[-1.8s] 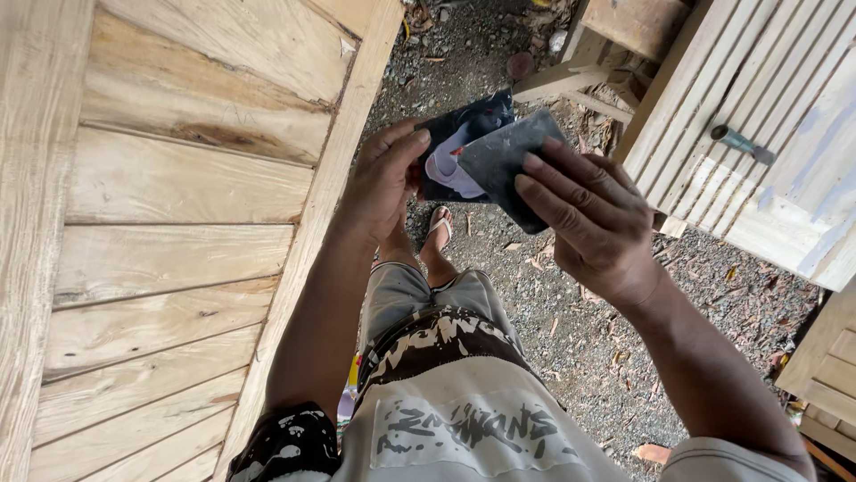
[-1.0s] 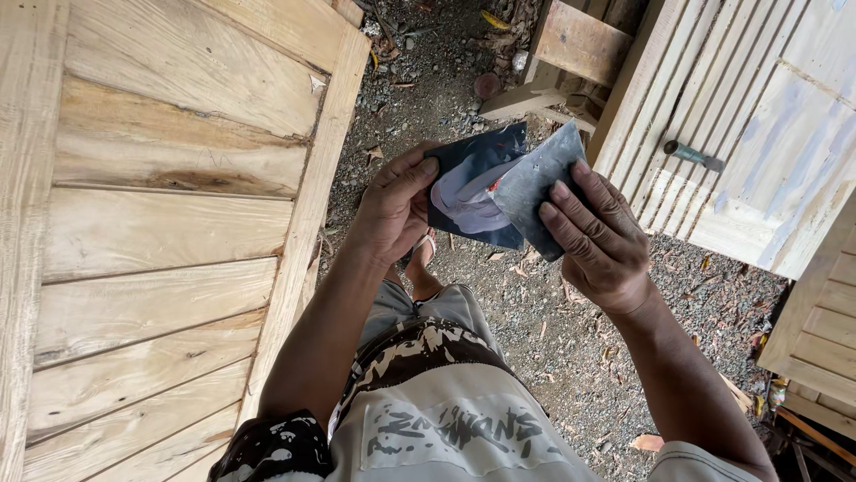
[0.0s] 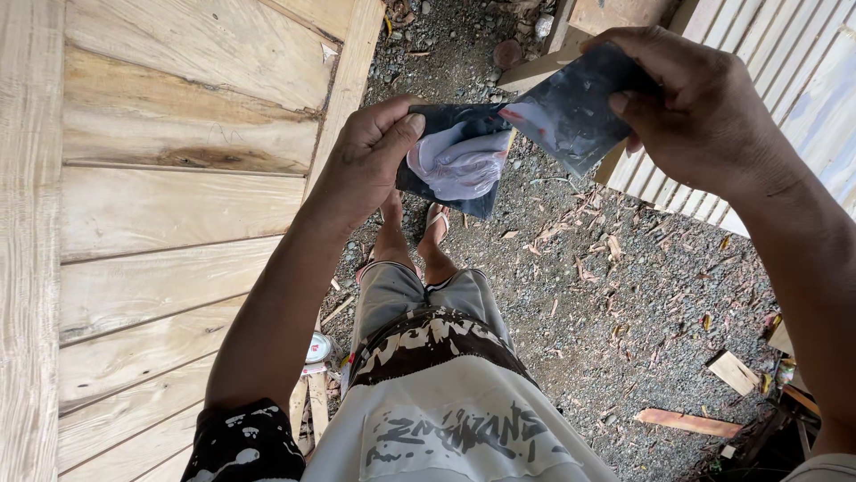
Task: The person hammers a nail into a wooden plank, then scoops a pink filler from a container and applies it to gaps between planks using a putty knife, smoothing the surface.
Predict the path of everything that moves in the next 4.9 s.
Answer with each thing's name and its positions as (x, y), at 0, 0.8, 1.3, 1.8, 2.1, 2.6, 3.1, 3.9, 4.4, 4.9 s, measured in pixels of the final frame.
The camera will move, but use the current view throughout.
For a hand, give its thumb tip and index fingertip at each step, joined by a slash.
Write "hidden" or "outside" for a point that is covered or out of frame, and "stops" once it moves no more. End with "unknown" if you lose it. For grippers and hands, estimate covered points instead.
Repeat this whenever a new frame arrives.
metal scraper plate with a mound of pink filler: (455, 158) (466, 123) (466, 104) (452, 110) (468, 105) (508, 87) outside outside outside outside
flat gray metal putty scraper: (582, 107) (516, 178) (542, 138) (503, 156) (522, 153) (621, 79) outside outside outside outside
left hand: (422, 121)/(442, 120) (440, 106)/(451, 121) (434, 83)/(455, 91) (423, 79)/(445, 76) (436, 71)/(457, 69) (475, 53)/(492, 62) outside outside outside outside
right hand: (618, 101)/(596, 54) (544, 177)/(536, 141) (550, 160)/(515, 150) (523, 164)/(495, 157) (548, 160)/(518, 147) (653, 85)/(649, 44) (675, 5)/outside outside outside outside

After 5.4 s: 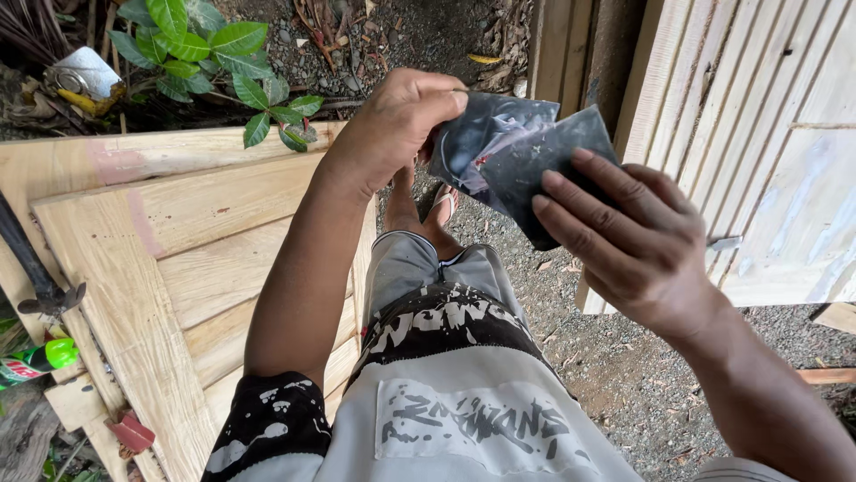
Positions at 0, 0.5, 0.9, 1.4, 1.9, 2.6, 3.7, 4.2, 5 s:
metal scraper plate with a mound of pink filler: (487, 139) (507, 136) (519, 160) (490, 136) (515, 87) (577, 11) outside outside outside
flat gray metal putty scraper: (551, 171) (541, 193) (587, 195) (660, 134) (621, 103) (698, 39) outside outside outside
left hand: (462, 103)/(468, 135) (466, 112)/(488, 105) (474, 124)/(495, 113) (450, 89)/(474, 91) (491, 33)/(513, 50) outside outside outside outside
right hand: (572, 211)/(546, 206) (562, 234)/(544, 215) (580, 231)/(572, 218) (687, 162)/(703, 130) (653, 109)/(648, 56) (687, 92)/(667, 51) outside outside outside

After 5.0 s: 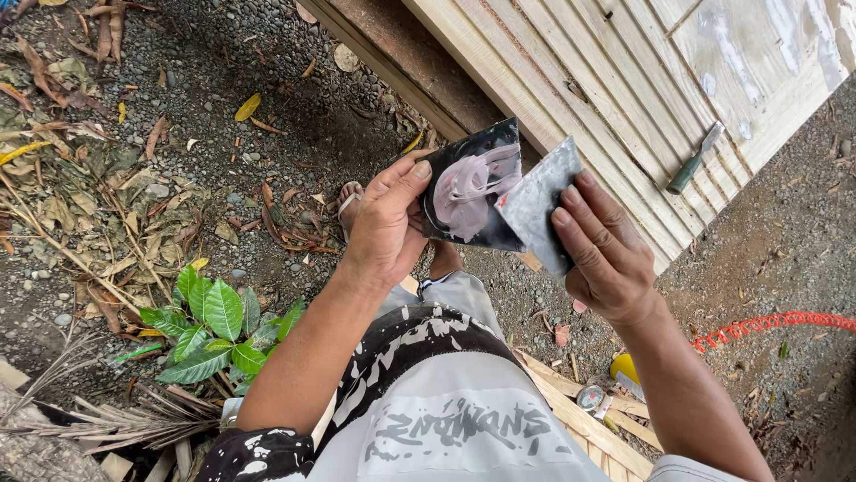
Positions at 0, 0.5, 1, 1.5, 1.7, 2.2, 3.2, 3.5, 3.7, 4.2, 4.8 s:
metal scraper plate with a mound of pink filler: (472, 187) (445, 173) (464, 169) (467, 148) (468, 134) (563, 102) (569, 117) (556, 114) (555, 110) (507, 122) (502, 126)
flat gray metal putty scraper: (546, 206) (574, 158) (554, 139) (508, 159) (538, 158) (633, 125) (610, 124) (597, 118) (591, 133) (606, 92) (587, 99)
left hand: (419, 166)/(442, 156) (411, 142)/(432, 143) (440, 130)/(460, 135) (439, 120)/(457, 128) (447, 103)/(465, 109) (557, 66)/(564, 79) (571, 87)/(570, 101) (552, 84)/(553, 95) (547, 83)/(550, 97) (502, 96)/(505, 112) (496, 100)/(500, 118)
right hand: (566, 240)/(558, 205) (612, 158)/(612, 112) (583, 136)/(569, 96) (548, 203)/(536, 171) (540, 209)/(533, 163) (625, 157)/(628, 122) (626, 152)/(632, 127) (617, 142)/(614, 122) (613, 145)/(606, 129) (616, 114)/(613, 93) (588, 117)/(586, 101)

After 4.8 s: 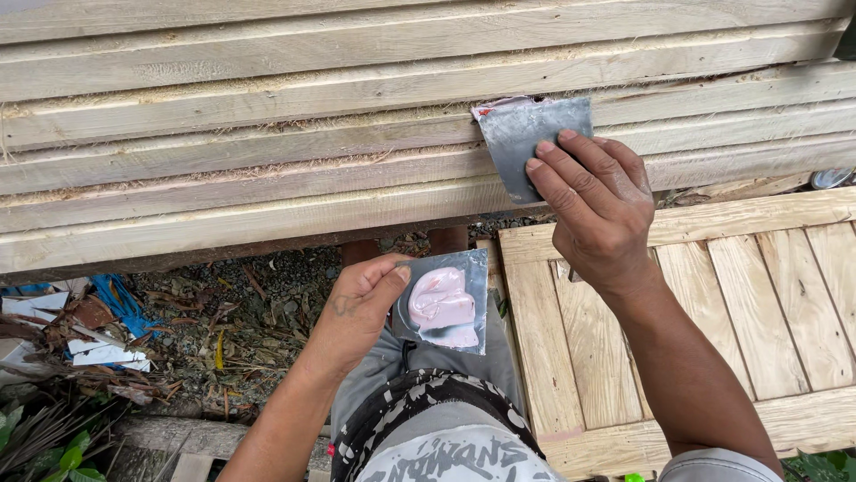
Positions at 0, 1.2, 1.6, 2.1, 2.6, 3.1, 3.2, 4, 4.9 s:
metal scraper plate with a mound of pink filler: (441, 299) (454, 291) (448, 288) (446, 289) (448, 289) (439, 269) (432, 271) (412, 274) (450, 248)
flat gray metal putty scraper: (535, 143) (564, 136) (543, 145) (560, 146) (533, 150) (588, 178) (558, 159) (576, 177) (665, 247)
left hand: (408, 271)/(432, 276) (419, 265)/(441, 272) (415, 266)/(436, 271) (410, 269)/(433, 272) (411, 268)/(433, 272) (396, 256)/(419, 256) (391, 258)/(413, 259) (369, 261)/(390, 257) (409, 236)/(431, 231)
right hand: (558, 171)/(534, 163) (577, 158)/(560, 156) (565, 175)/(540, 167) (567, 163)/(549, 164) (559, 185)/(528, 175) (625, 191)/(630, 170) (591, 167)/(592, 147) (615, 191)/(608, 186) (694, 248)/(694, 213)

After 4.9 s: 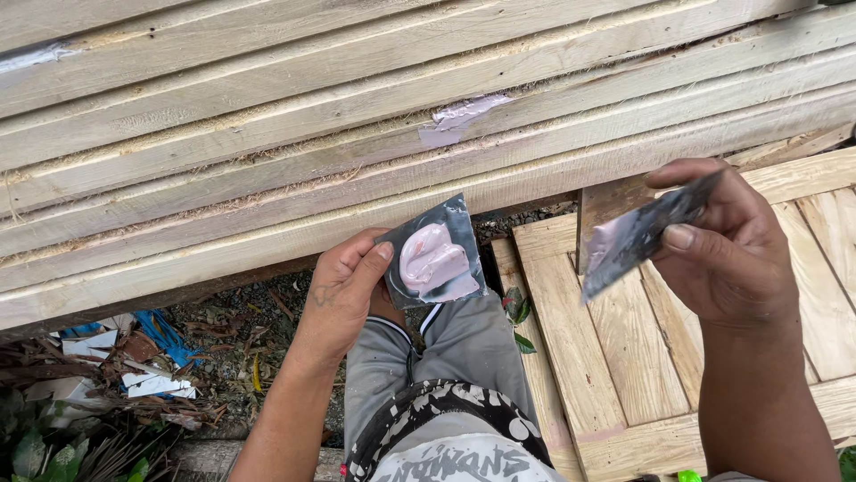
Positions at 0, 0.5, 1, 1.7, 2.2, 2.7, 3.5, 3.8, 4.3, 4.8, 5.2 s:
metal scraper plate with a mound of pink filler: (432, 256) (441, 260) (441, 259) (430, 257) (422, 316) (440, 439) (390, 469) (391, 481) (394, 438) (382, 428) (391, 420)
flat gray metal putty scraper: (647, 230) (571, 125) (548, 122) (532, 147) (554, 325) (521, 397) outside outside outside outside outside
left hand: (388, 248)/(412, 241) (400, 252)/(421, 240) (400, 250)/(421, 240) (388, 249)/(411, 242) (370, 292)/(395, 283) (396, 394)/(421, 380) (335, 433)/(371, 420) (342, 442)/(375, 432) (338, 415)/(375, 406) (328, 419)/(365, 403) (346, 408)/(378, 393)
right hand: (678, 228)/(673, 191) (595, 137)/(561, 127) (556, 143)/(536, 133) (550, 168)/(523, 159) (579, 309)/(568, 241) (532, 385)/(541, 319) outside/(693, 437) (616, 479)/(617, 418) outside outside outside

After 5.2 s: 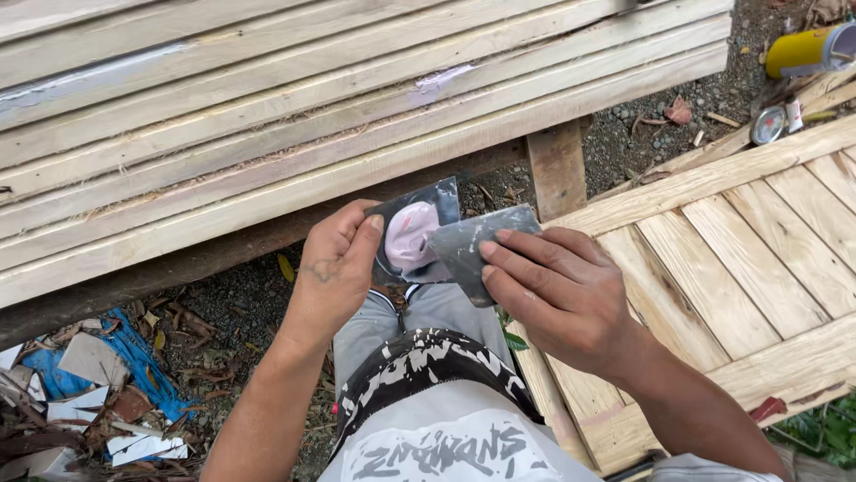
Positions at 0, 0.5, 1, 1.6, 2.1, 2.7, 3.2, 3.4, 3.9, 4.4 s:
metal scraper plate with a mound of pink filler: (413, 233) (543, 170) (619, 128) (601, 115) (667, 88) (751, 30) (765, 16) (765, 7) (728, 48) (693, 93)
flat gray metal putty scraper: (486, 250) (640, 166) (695, 153) (655, 142) (745, 115) (828, 49) (842, 2) outside outside outside
left hand: (384, 218)/(403, 219) (519, 149)/(531, 156) (590, 107)/(597, 112) (574, 97)/(581, 112) (651, 60)/(650, 80) (729, 12)/(732, 26) outside/(744, 20) outside/(747, 8) (706, 30)/(711, 41) (670, 77)/(674, 88)
right hand: (494, 291)/(488, 280) (655, 173)/(660, 151) (722, 138)/(717, 117) (667, 175)/(680, 145) (747, 143)/(754, 121) (847, 67)/(852, 50) outside outside outside outside

